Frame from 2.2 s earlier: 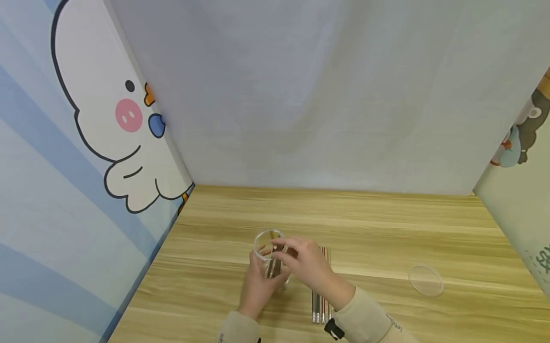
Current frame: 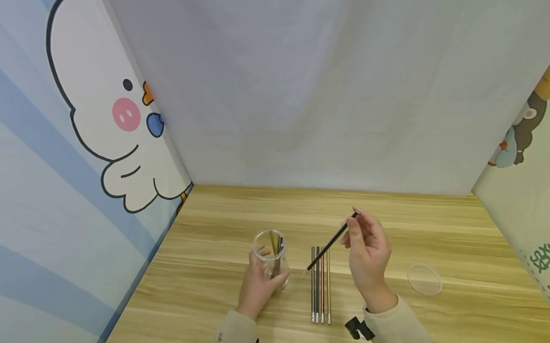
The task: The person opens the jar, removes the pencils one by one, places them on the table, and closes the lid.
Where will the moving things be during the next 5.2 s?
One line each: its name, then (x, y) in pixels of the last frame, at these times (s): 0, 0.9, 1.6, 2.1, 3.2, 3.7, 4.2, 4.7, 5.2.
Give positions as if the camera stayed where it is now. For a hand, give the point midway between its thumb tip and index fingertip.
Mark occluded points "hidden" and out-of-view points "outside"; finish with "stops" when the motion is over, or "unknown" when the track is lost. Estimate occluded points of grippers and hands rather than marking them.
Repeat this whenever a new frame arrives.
black striped pencil: hidden (341, 262) (336, 276) (336, 283) (332, 284) (333, 284) (332, 286) (333, 287) (334, 290)
right hand: (343, 211) (340, 222) (332, 234) (330, 242) (326, 247) (326, 247) (326, 248) (326, 248) (330, 245)

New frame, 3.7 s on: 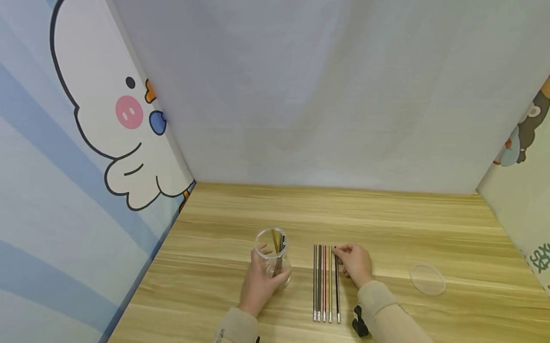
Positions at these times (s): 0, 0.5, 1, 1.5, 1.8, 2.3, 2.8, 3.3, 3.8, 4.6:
right hand: (328, 246) (328, 247) (328, 247) (331, 244) (333, 244) (334, 244) (335, 242) (326, 240) (315, 240) (299, 239)

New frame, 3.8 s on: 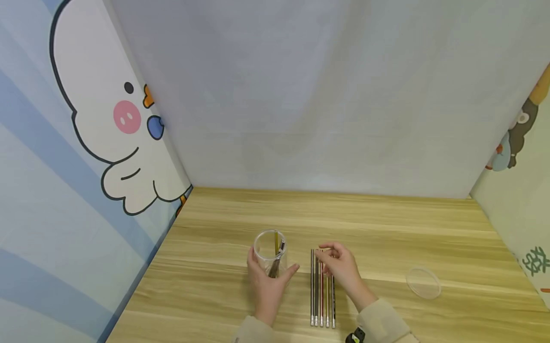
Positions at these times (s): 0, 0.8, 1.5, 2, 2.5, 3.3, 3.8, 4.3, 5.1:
black striped pencil: hidden hidden hidden hidden hidden (274, 258) (293, 247) (319, 250) (341, 281)
right hand: (312, 244) (296, 243) (275, 244) (268, 250) (268, 254) (274, 249) (307, 234) (331, 224) (334, 238)

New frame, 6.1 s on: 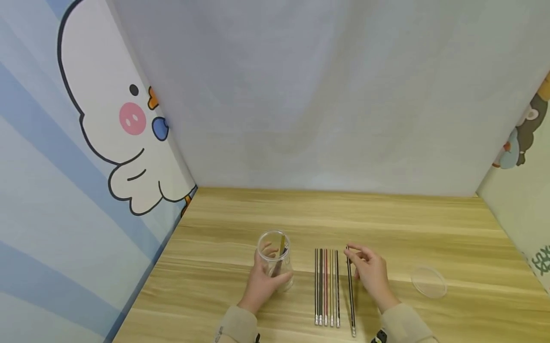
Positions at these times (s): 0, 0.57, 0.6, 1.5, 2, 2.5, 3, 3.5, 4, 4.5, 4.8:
black striped pencil: (351, 290) (346, 288) (346, 288) (346, 288) (346, 289) (345, 265) stops
right hand: (338, 242) (337, 244) (337, 244) (334, 247) (335, 246) (338, 248) (327, 240) (308, 241) (298, 244) (295, 241) (293, 239)

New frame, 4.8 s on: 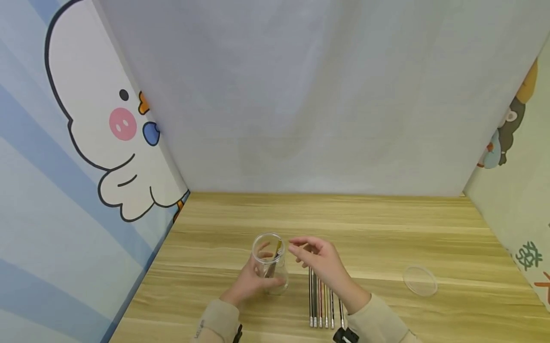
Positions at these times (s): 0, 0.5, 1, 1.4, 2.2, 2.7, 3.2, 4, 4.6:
yellow pencil: hidden hidden hidden hidden hidden hidden (276, 254) (309, 244) (336, 257)
right hand: (285, 241) (276, 246) (270, 251) (269, 251) (266, 254) (268, 250) (278, 242) (326, 228) (337, 221)

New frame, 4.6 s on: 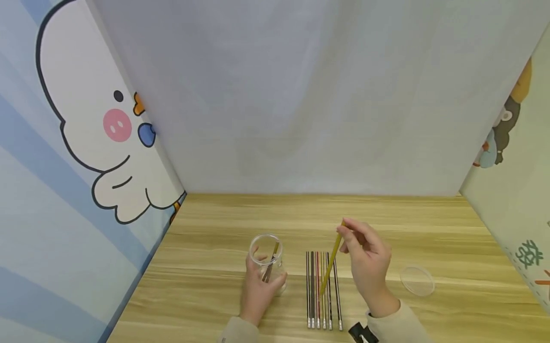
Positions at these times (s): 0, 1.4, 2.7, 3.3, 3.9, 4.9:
yellow pencil: (332, 259) (347, 286) (342, 289) (343, 290) (345, 290) (345, 294)
right hand: (332, 222) (335, 240) (330, 245) (329, 247) (330, 247) (319, 242)

